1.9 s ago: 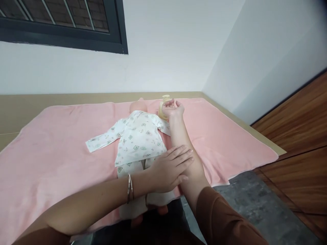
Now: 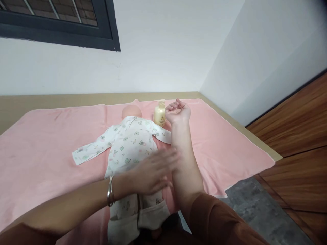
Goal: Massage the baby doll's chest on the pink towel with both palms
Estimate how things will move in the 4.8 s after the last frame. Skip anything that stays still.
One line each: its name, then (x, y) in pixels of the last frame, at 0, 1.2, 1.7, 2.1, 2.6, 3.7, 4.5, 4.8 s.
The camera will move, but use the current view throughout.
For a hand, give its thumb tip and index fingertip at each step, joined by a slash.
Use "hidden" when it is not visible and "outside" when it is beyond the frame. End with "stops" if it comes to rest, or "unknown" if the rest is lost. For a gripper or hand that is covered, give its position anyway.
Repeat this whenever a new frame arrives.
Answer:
left hand: (172, 188)/(182, 163) (186, 168)/(189, 140) (148, 105)/(168, 103) (145, 100)/(155, 102) unknown
right hand: (176, 103)/(179, 100) (177, 108)/(177, 104) (189, 103)/(189, 101) (182, 98)/(179, 94) (122, 144)/(111, 128) (152, 102)/(152, 94) (154, 103)/(154, 98) (154, 101)/(152, 98)

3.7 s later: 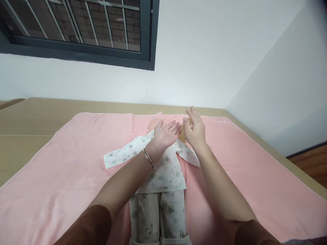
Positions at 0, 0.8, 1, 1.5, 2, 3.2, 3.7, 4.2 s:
left hand: (164, 121)/(175, 120) (171, 120)/(181, 119) (168, 122)/(179, 123) (131, 120)/(157, 113) (165, 208)/(209, 168) (176, 152)/(180, 134) (178, 224)/(184, 157) (101, 171)/(131, 120)
right hand: (185, 118)/(185, 110) (184, 118)/(184, 114) (187, 117)/(184, 113) (121, 180)/(125, 145) (199, 214)/(218, 139) (178, 132)/(164, 122) unknown

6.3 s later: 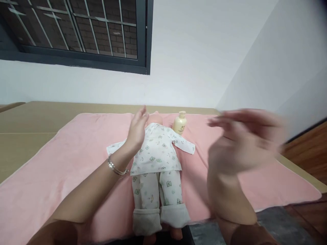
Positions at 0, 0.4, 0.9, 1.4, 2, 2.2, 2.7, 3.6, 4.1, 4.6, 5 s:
left hand: (147, 115)/(147, 106) (147, 127)/(151, 124) (147, 132)/(152, 127) (148, 133)/(153, 128) (148, 133)/(152, 127) (147, 133)/(151, 127) (148, 133)/(153, 128) (152, 132)/(150, 127) (153, 131)/(153, 130) (153, 131)/(153, 130) (154, 136)/(152, 131)
right hand: (234, 126)/(241, 111) (155, 142)/(150, 135) (153, 140)/(152, 132) (154, 141)/(152, 134) (155, 142)/(149, 135) (156, 141)/(149, 134) (153, 141)/(152, 131) (156, 134)/(161, 133) (157, 137)/(161, 130) (157, 136)/(162, 133) (157, 132)/(160, 132)

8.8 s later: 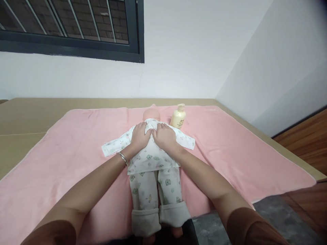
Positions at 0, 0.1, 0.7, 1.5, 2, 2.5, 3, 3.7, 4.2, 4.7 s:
right hand: (154, 129)/(158, 127) (154, 129)/(158, 127) (153, 129)/(158, 126) (153, 131)/(159, 125) (153, 129)/(154, 122) (154, 128)/(156, 126) stops

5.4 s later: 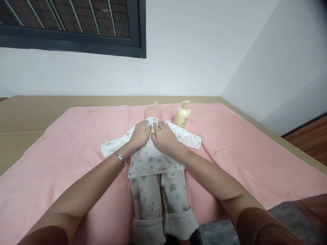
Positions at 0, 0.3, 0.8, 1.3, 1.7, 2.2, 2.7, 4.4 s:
left hand: (149, 125)/(151, 127) (150, 125)/(151, 124) (148, 126)/(150, 128) (151, 128)/(153, 126) (152, 130)/(153, 123) (152, 126)/(151, 121) (149, 128)/(148, 119) (117, 131)/(122, 124)
right hand: (153, 132)/(154, 123) (154, 126)/(157, 121) (156, 130)/(158, 128) (158, 125)/(160, 124) (158, 126)/(159, 124) (157, 127)/(159, 123) (158, 125)/(160, 111) (151, 143)/(150, 131)

